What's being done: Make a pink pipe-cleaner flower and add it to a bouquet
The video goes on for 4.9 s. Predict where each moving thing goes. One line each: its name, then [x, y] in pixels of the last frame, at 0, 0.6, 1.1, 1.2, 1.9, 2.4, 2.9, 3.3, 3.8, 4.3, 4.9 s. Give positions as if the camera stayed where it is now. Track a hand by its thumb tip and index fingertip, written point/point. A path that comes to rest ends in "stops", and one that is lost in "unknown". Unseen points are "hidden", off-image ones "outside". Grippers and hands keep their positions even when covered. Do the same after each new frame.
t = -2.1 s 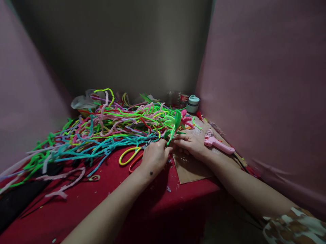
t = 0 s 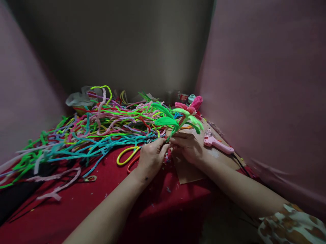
pink and green pipe-cleaner flower bouquet: [181, 119] [182, 118] [184, 116] [183, 117] [180, 127] [175, 127] [176, 127] [177, 126] [177, 126] [176, 126] [175, 128]
scissors with red and yellow handles: [131, 156] [131, 156] [131, 156] [131, 156] [131, 156] [140, 156] [132, 170] [159, 173] [160, 169] [159, 170] [142, 152]
left hand: [169, 144]/[169, 146] [171, 142]/[170, 148] [174, 141]/[175, 149] [175, 143]/[175, 150] [169, 142]/[167, 152] [139, 157]/[134, 155] [148, 176]/[141, 174] [167, 179]/[166, 187] [167, 177]/[166, 183] [169, 174]/[165, 176] [146, 152]/[146, 148]
right hand: [170, 139]/[169, 142] [170, 139]/[164, 141] [174, 139]/[173, 141] [173, 139]/[175, 142] [173, 134]/[173, 145] [176, 140]/[174, 147] [177, 142]/[174, 147] [176, 142]/[175, 147] [176, 142]/[176, 147] [177, 142]/[177, 147] [178, 141]/[174, 146]

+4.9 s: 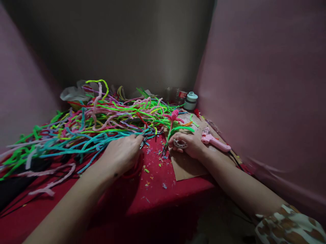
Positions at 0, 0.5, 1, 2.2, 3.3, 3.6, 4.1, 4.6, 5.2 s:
pink and green pipe-cleaner flower bouquet: [173, 125] [176, 123] [175, 123] [175, 124] [168, 103] [171, 104] [171, 114] [170, 113] [166, 116]
scissors with red and yellow handles: [140, 149] [124, 159] [124, 159] [124, 159] [124, 159] [124, 159] [124, 159] [124, 159] hidden
white tape roll with holes: [180, 144] [181, 146] hidden hidden [179, 152] [179, 152] hidden hidden hidden
left hand: [143, 148]/[143, 145] [172, 146]/[174, 144] [171, 144]/[170, 149] [169, 145]/[166, 150] [169, 134]/[166, 139] [163, 132]/[158, 130] [159, 134]/[159, 138] [159, 131]/[158, 137] [161, 136]/[163, 142]
right hand: [176, 138]/[171, 143] [176, 141]/[174, 147] [174, 144]/[169, 143] [174, 151]/[170, 142] [166, 122]/[168, 126] [164, 122]/[167, 125] [159, 129]/[164, 135] [163, 128]/[163, 131] [163, 132]/[165, 135]

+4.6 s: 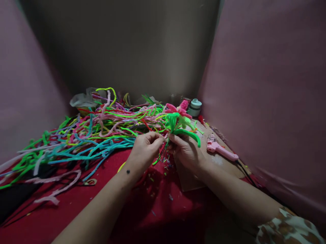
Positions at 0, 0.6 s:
left hand: [166, 139]/[164, 145] [169, 144]/[170, 150]

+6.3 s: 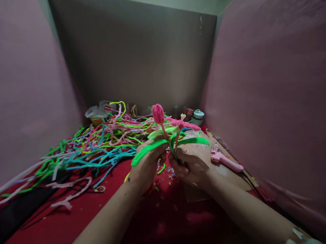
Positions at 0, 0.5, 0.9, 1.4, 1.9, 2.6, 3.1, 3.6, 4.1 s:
pink and green pipe-cleaner flower bouquet: [171, 134] [168, 133] [173, 130] [172, 132] [172, 132] [171, 126] [176, 125] stops
left hand: [167, 144]/[165, 156] [173, 147]/[169, 148] [172, 147]/[169, 156] [173, 149]/[171, 146] [164, 153]/[173, 147] [168, 141]/[172, 140] [167, 142]/[164, 139] [180, 154]/[181, 155] [169, 151]/[170, 154]
right hand: [178, 150]/[171, 159] [172, 155]/[174, 161] [177, 150]/[178, 155] [175, 150]/[178, 155] [179, 145]/[180, 153] [175, 147]/[172, 151] [177, 144]/[174, 146] [176, 145]/[178, 155] [198, 133]/[194, 130]

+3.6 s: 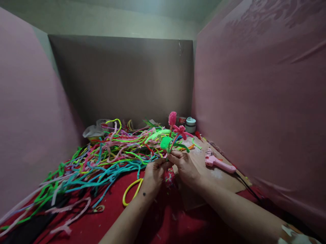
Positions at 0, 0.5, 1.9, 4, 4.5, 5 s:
pink and green pipe-cleaner flower bouquet: [171, 137] [169, 137] hidden hidden [184, 115] [184, 115]
left hand: [173, 163]/[174, 164] [164, 161]/[165, 164] [173, 175]/[178, 176] [172, 176]/[174, 179] [170, 167]/[169, 172] [129, 149]/[133, 160]
right hand: [168, 155]/[171, 164] [185, 142]/[182, 139] unknown

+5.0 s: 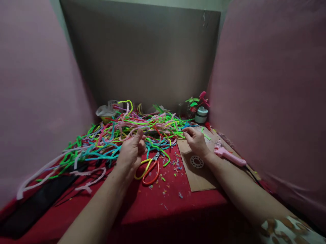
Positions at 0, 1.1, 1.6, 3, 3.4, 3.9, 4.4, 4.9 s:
long pale pink pipe cleaner: [43, 169] [43, 169] [43, 169] [43, 169] [43, 169] [50, 160] [54, 153] [56, 141]
left hand: [144, 128]/[146, 139] [144, 138]/[158, 140] [138, 140]/[138, 139] [100, 171]/[100, 177] [97, 173]/[97, 177] unknown
right hand: [185, 133]/[182, 133] [164, 141]/[165, 146] [155, 159]/[164, 168] [149, 191]/[156, 198] [150, 190]/[154, 197] [151, 191]/[155, 200] [150, 191]/[152, 198] [150, 191]/[155, 200]

